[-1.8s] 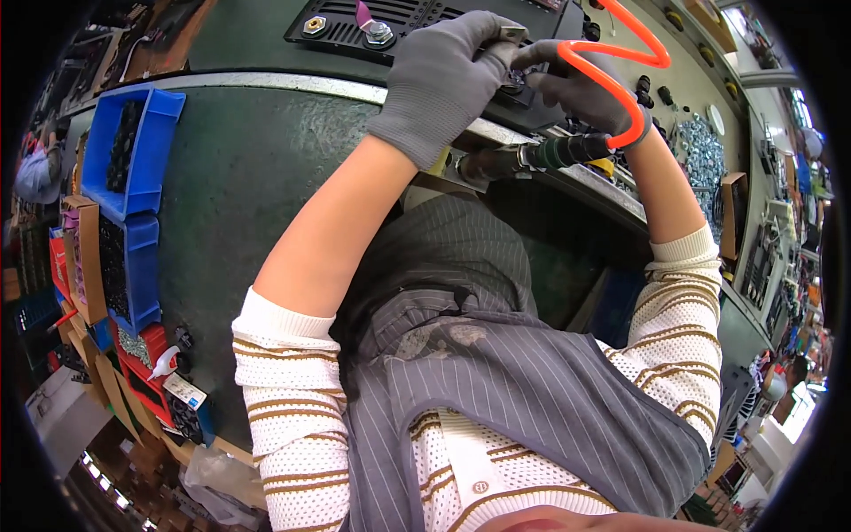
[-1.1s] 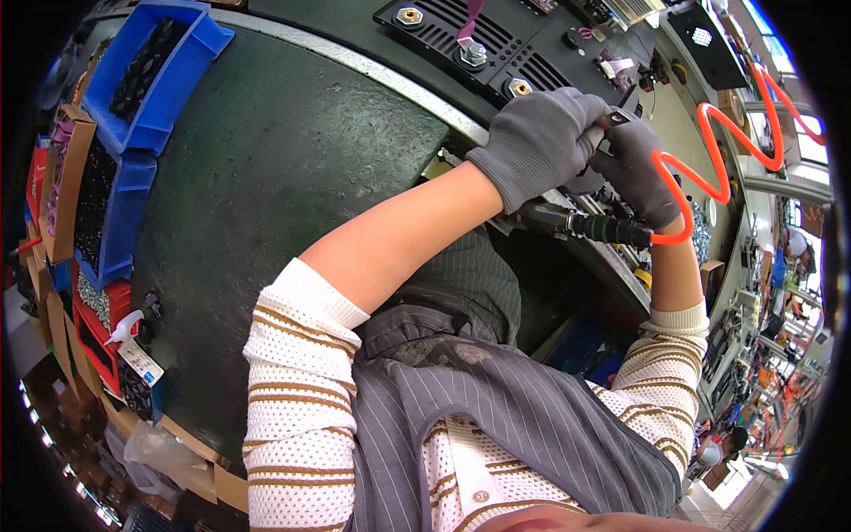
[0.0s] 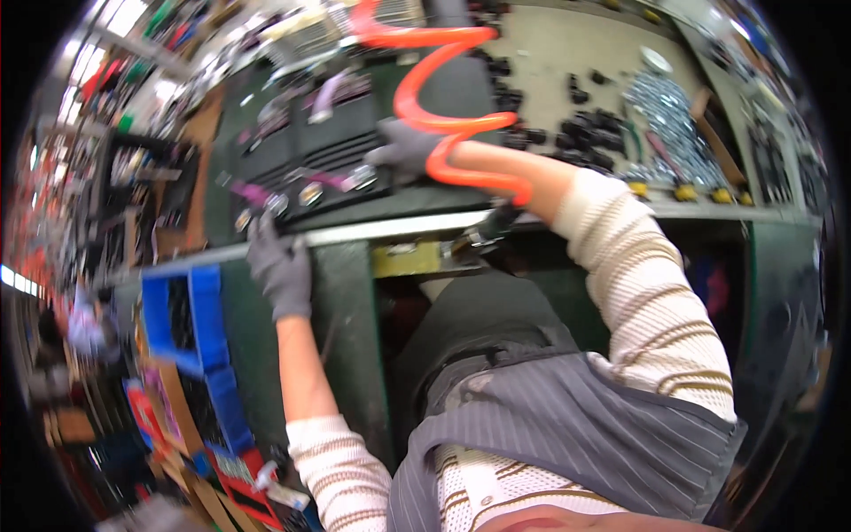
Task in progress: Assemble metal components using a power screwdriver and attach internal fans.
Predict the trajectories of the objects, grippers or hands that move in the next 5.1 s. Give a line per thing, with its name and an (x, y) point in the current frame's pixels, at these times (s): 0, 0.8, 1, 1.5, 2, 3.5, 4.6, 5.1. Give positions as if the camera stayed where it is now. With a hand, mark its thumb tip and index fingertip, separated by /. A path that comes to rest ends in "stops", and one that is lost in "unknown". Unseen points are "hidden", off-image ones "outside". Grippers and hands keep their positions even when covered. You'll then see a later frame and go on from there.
grey vented metal panel: hidden hidden hidden hidden hidden (785, 283) (741, 302) (501, 483)
black connector with wire: hidden (492, 13) (488, 16) (528, 46) hidden hidden hidden hidden
black panel assembly with terminals: (312, 149) (299, 162) stops
left hand: (299, 240)/(271, 215) (308, 268)/(299, 248) (311, 271)/(302, 252) (308, 263)/(300, 245) (307, 256)/(298, 237) (304, 246)/(291, 233) (303, 268)/(300, 243) (271, 385)/(269, 347)
right hand: (374, 171)/(388, 161) (498, 47)/(484, 30) (499, 36)/(485, 12) (536, 56)/(537, 34) (454, 166)/(433, 125) (793, 272)/(799, 280) (770, 346)/(770, 308) (507, 436)/(426, 391)

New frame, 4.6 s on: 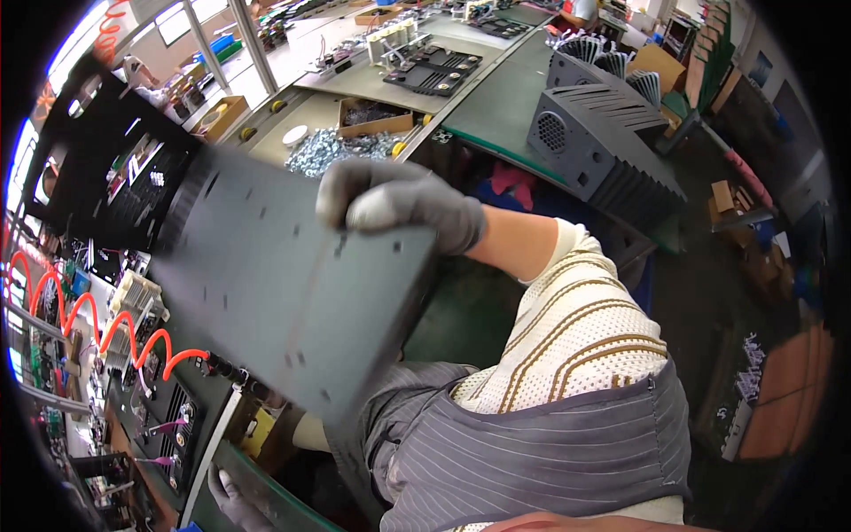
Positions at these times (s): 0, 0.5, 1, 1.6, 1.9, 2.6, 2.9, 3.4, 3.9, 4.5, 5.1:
grey vented metal panel: (286, 266) (273, 506) (241, 510) (247, 518) (263, 517) outside outside stops
left hand: (222, 483)/(214, 472) outside unknown
right hand: (358, 228)/(321, 220) (303, 483)/(257, 489) (226, 477)/(220, 477) (229, 475)/(222, 474) (234, 457)/(220, 453) outside outside outside outside outside outside

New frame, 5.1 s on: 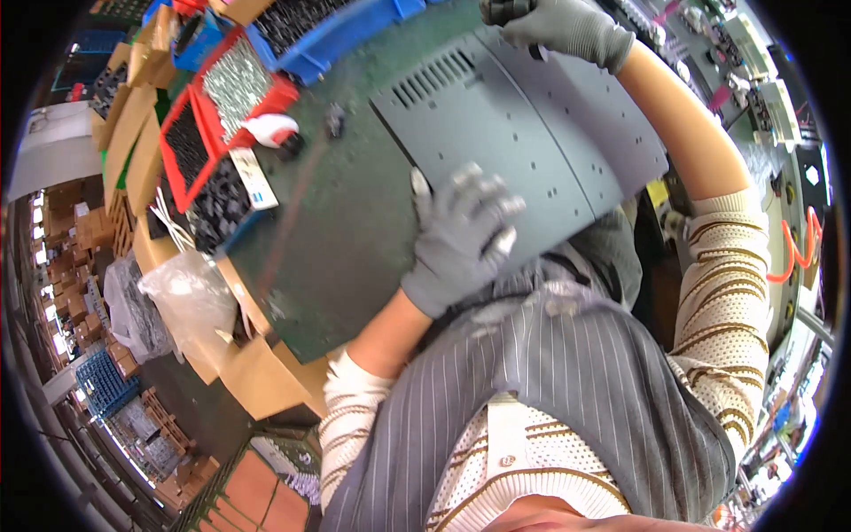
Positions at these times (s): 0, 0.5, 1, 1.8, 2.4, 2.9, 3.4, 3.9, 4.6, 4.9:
power screwdriver: (744, 266) (744, 266) (744, 266) (744, 266) (744, 266) (744, 266) (744, 266) (744, 266) (707, 241) (755, 260)
handful of black rubber feet: (505, 11) hidden hidden (505, 122) (486, 138) stops
handful of silver screws: hidden hidden hidden hidden hidden hidden hidden hidden (222, 82) (208, 100)
left hand: (510, 233)/(518, 206) (651, 362)/(663, 331) (642, 357)/(660, 324) (511, 160)/(493, 102) (494, 153)/(487, 104) (401, 227)/(399, 201) (234, 98)/(221, 76) (269, 81)/(265, 72) (213, 62)/(220, 59) (189, 82)/(196, 77)
right hand: (506, 27)/(497, 17) (528, 101)/(522, 88) (492, 123)/(486, 93) (568, 145)/(572, 85) (578, 84)/(568, 61) outside (637, 135)/(591, 113) (703, 255)/(700, 247) (681, 221)/(693, 203) (741, 223)/(754, 211)

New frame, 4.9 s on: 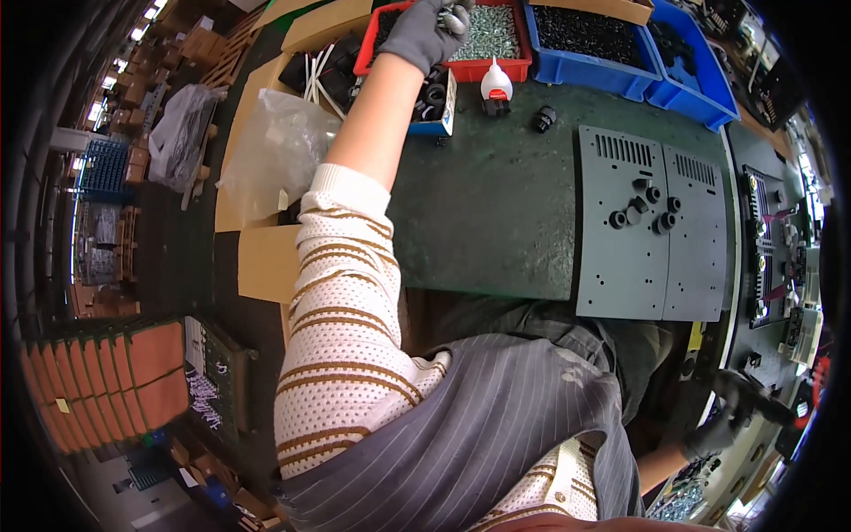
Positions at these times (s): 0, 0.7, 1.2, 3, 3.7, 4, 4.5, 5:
power screwdriver: (753, 402) (720, 269) (727, 274) (714, 171) (626, 85) (644, 57) (766, 230) (770, 293)
black rubber foot: (640, 184) (640, 184) (640, 184) (579, 138) (585, 140) (589, 139) (596, 142) (596, 142)
handful of silver screws: (449, 19) (533, 215) (574, 248) hidden hidden hidden (560, 177) (603, 256)
left hand: outside (545, 180)/(562, 188) (590, 213)/(613, 226) (581, 156)/(574, 130) (592, 148)/(581, 133) (592, 150)/(582, 133) (574, 147)/(593, 151) (622, 223)/(640, 241)
right hand: (741, 392)/(754, 389) (745, 268)/(755, 214) (764, 290)/(782, 245) (740, 146)/(739, 123) (608, 59)/(613, 51) (603, 61)/(601, 46) (765, 219)/(760, 168) (757, 281)/(770, 249)

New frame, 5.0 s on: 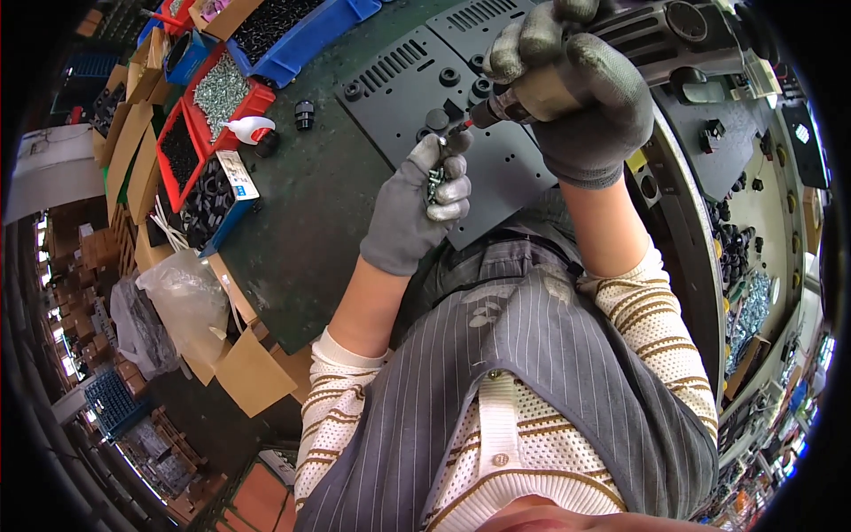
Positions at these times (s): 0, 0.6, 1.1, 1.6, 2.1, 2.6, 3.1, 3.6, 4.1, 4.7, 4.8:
power screwdriver: (592, 69) (615, 69) (557, 11) outside outside outside (600, 30) (638, 60) (671, 77) (684, 88) (681, 82)
black rubber foot: (449, 77) (449, 77) (412, 48) (423, 50) (423, 45) stops
handful of silver screws: (435, 182) hidden hidden hidden hidden (355, 69) (417, 157) (449, 163) (483, 149) (498, 149) (499, 150)
left hand: (428, 137)/(463, 134) (456, 130)/(479, 139) (428, 56)/(412, 39) (434, 53)/(417, 43) (434, 49)/(420, 46) (352, 39)/(372, 31) (408, 113)/(430, 98) (438, 116)/(477, 127) (474, 101)/(515, 113) (491, 97)/(531, 119) (502, 97)/(540, 125)
right hand: (603, 63)/(592, 8) (653, 46)/(618, 1) outside outside outside outside (609, 16)/outside (640, 67)/(613, 3) (689, 85)/(668, 27) (708, 105)/(693, 46) (706, 96)/(684, 39)

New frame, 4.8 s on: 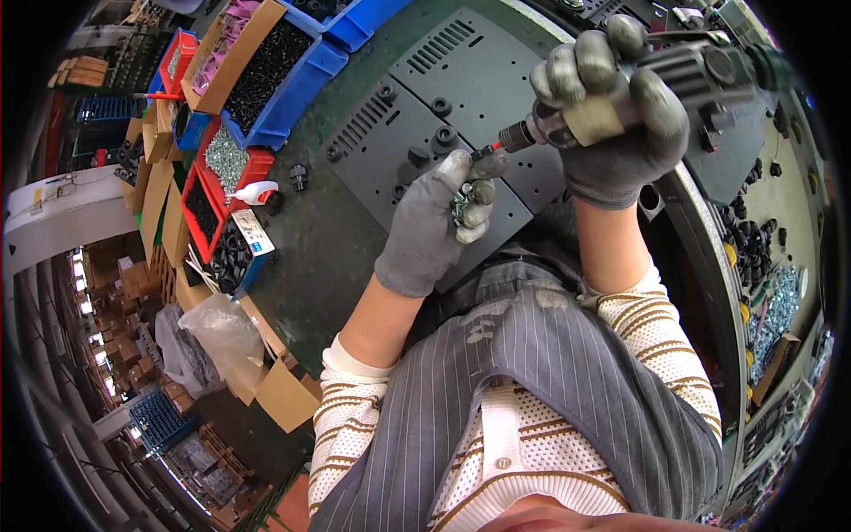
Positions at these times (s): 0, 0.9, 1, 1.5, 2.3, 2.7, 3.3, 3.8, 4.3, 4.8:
power screwdriver: (632, 101) (628, 100) (629, 103) (640, 106) (496, 4) outside outside (443, 26) (585, 127) (635, 117)
black rubber foot: (441, 106) (441, 106) (441, 106) (441, 106) (394, 70) (412, 74) (403, 74) stops
handful of silver screws: (461, 203) hidden hidden hidden hidden hidden (342, 151) (379, 212) hidden hidden
left hand: (456, 150)/(502, 169) (448, 150)/(467, 196) (448, 152)/(467, 199) (452, 155)/(473, 210) (408, 72)/(394, 60) (424, 71)/(408, 67) (336, 121)/(350, 105) (364, 181)/(378, 157) (447, 169)/(472, 161) (483, 178)/(510, 184)
right hand: (666, 112)/(628, 42) (674, 97)/(637, 43) (672, 100)/(635, 42) (680, 100)/(640, 45) outside (350, 5)/outside (339, 24)/(346, 6) (420, 37)/outside (597, 142)/(584, 66) (697, 109)/(669, 67)

